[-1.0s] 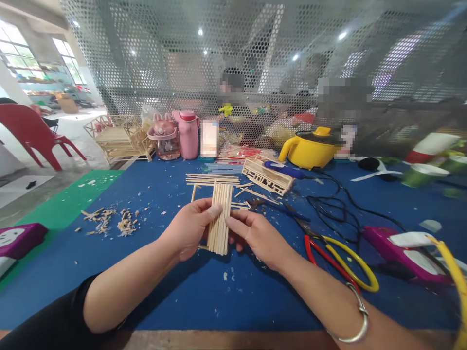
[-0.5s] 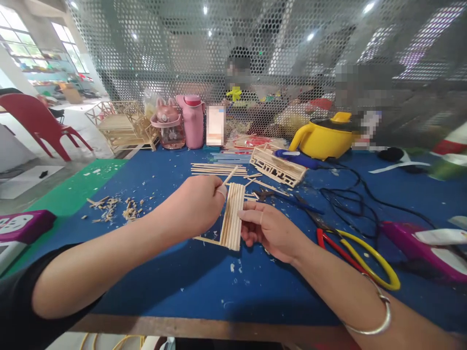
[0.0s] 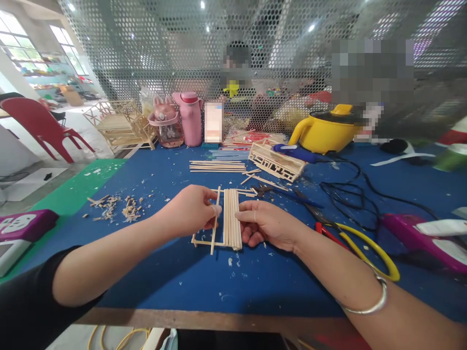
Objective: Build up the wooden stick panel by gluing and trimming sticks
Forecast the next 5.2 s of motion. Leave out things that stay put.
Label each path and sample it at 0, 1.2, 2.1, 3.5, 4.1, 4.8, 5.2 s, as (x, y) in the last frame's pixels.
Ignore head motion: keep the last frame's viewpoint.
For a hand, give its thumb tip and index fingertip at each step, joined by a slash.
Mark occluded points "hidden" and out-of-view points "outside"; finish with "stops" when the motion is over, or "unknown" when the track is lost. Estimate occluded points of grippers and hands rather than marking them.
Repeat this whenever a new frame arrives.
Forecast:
left hand: (221, 208)/(223, 208) (224, 221)/(226, 215) (226, 242)/(218, 241) (206, 241)/(203, 241) (191, 236)/(207, 220) (202, 242)/(216, 218) (191, 255)/(192, 215)
right hand: (233, 216)/(233, 220) (231, 217)/(230, 217) (227, 191)/(222, 189) (245, 201)/(231, 199) (259, 204)/(251, 201) (267, 210)/(258, 206) (251, 228)/(242, 205)

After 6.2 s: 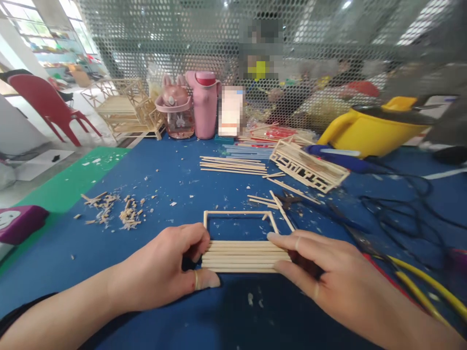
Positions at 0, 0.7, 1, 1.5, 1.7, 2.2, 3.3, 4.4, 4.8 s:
wooden stick panel with frame: (242, 244) (251, 240) (246, 241) (248, 244) (244, 244) (243, 241) (239, 239) (260, 255) (255, 254)
single thin wooden stick: (242, 243) (269, 244) (270, 244) (273, 245) (270, 244) (275, 244) (270, 238) (285, 260) (286, 258)
shears with red and yellow handles: (363, 252) (363, 252) (363, 252) (363, 252) (363, 252) (363, 252) outside (333, 281) (336, 286)
left hand: (215, 273)/(196, 259) (272, 269)/(257, 250) (268, 267)/(256, 252) (270, 267)/(257, 256) (271, 267)/(254, 253) (278, 272)/(254, 253) (267, 261)/(250, 251) outside/(274, 247) (307, 342)/(274, 245)
right hand: (280, 256)/(267, 242) (287, 264)/(271, 249) (376, 198)/(354, 186) (314, 237)/(294, 232) (349, 248)/(329, 234) (322, 232)/(327, 233) outside/(435, 342) (316, 308)/(330, 276) (309, 302)/(336, 296)

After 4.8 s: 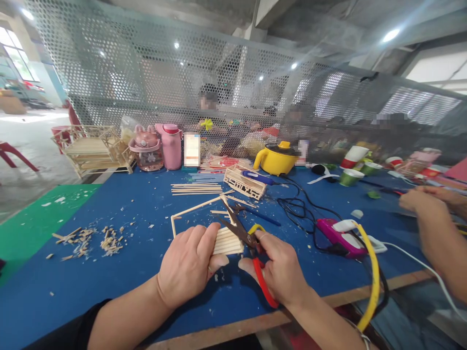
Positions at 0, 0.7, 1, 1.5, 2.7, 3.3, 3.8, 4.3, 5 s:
wooden stick panel with frame: (206, 227) (207, 224) (192, 232) (198, 229) (198, 229) (198, 229) (198, 229) (198, 229) (205, 235)
single thin wooden stick: (222, 229) (223, 226) (208, 228) (208, 212) (217, 238) (219, 233) (225, 233) (212, 227) (218, 235)
shears with red and yellow handles: (252, 244) (261, 235) (263, 228) (255, 235) (248, 244) (252, 245) (254, 245) (287, 239) (281, 238)
left hand: (229, 258)/(219, 227) (228, 252)/(218, 226) (207, 230)/(202, 240) (206, 216)/(208, 214) (221, 239)/(227, 256) (217, 235)/(223, 247) (219, 241)/(233, 231) (206, 230)/(211, 219) (217, 252)/(220, 234)
right hand: (239, 254)/(250, 248) (250, 248)/(251, 233) (254, 232)/(253, 236) (244, 242)/(248, 243) (237, 263)/(242, 244) (240, 260)/(253, 252) (240, 254)/(252, 256) (287, 246)/(290, 246) (278, 245)/(278, 237)

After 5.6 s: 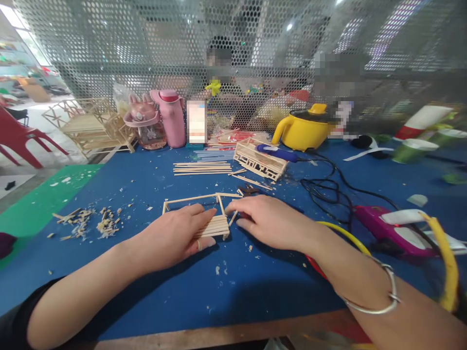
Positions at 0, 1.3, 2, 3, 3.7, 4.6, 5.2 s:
wooden stick panel with frame: (197, 218) (191, 228) (187, 217) (189, 224) (195, 221) (198, 217) (198, 216)
single thin wooden stick: (217, 216) (196, 194) (211, 213) (189, 215) (196, 218) (201, 214) (200, 214)
left hand: (212, 238)/(219, 216) (206, 202)/(212, 190) (207, 220)/(208, 227) (167, 204)/(174, 207) (179, 206)/(183, 216) (181, 215)/(180, 221) (173, 208)/(176, 210)
right hand: (242, 216)/(231, 216) (299, 155)/(296, 128) (280, 166)/(273, 121) (215, 211)/(215, 214) (223, 212)/(222, 214) (232, 212)/(219, 210) (226, 211)/(225, 211)

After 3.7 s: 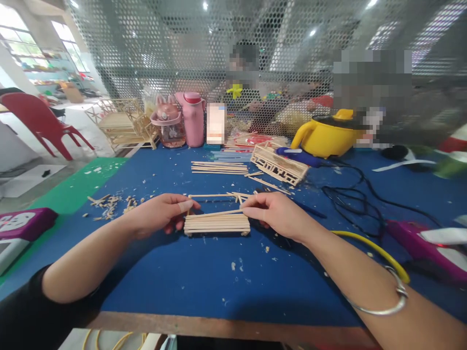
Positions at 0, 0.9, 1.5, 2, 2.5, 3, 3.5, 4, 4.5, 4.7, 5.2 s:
single thin wooden stick: (216, 214) (220, 211) (219, 211) (218, 211) (220, 212) (240, 210) (239, 208) (239, 208) (230, 196) (180, 165) (188, 190)
blue hot glue gun: (301, 157) (301, 157) (301, 157) (301, 157) (301, 157) (301, 157) (301, 157) (302, 165) (305, 179) (288, 188) (278, 183)
left hand: (201, 201)/(202, 211) (204, 209)/(200, 216) (196, 202)/(197, 205) (197, 210)/(192, 210) (191, 207)/(195, 201) (232, 224)/(234, 208) (233, 225)/(235, 207) (233, 222)/(235, 208) (216, 193)/(227, 183) (187, 171)/(185, 170) (196, 189)/(196, 188)
right hand: (243, 211)/(241, 213) (251, 212)/(238, 209) (245, 210)/(244, 211) (247, 211)/(242, 210) (252, 212)/(243, 213) (259, 206)/(246, 207) (313, 162)/(314, 138) unknown

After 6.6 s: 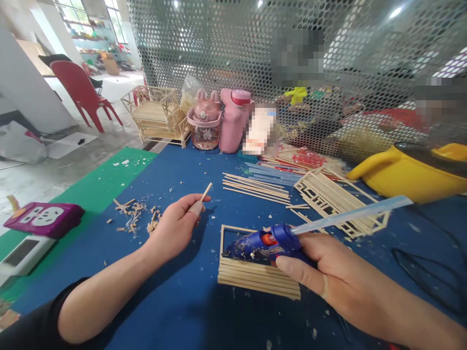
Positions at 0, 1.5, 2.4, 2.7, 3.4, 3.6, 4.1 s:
single thin wooden stick: (203, 197) (268, 250) (274, 268) (275, 269) (258, 261) (258, 261) (264, 265)
blue hot glue gun: (269, 246) hidden (452, 224) (430, 215) (393, 208) stops
left hand: (206, 200)/(211, 199) (262, 245)/(271, 255) (267, 263)/(282, 280) (275, 255)/(284, 262) (221, 227)/(219, 215) (235, 287)/(232, 232) (243, 291)/(254, 240)

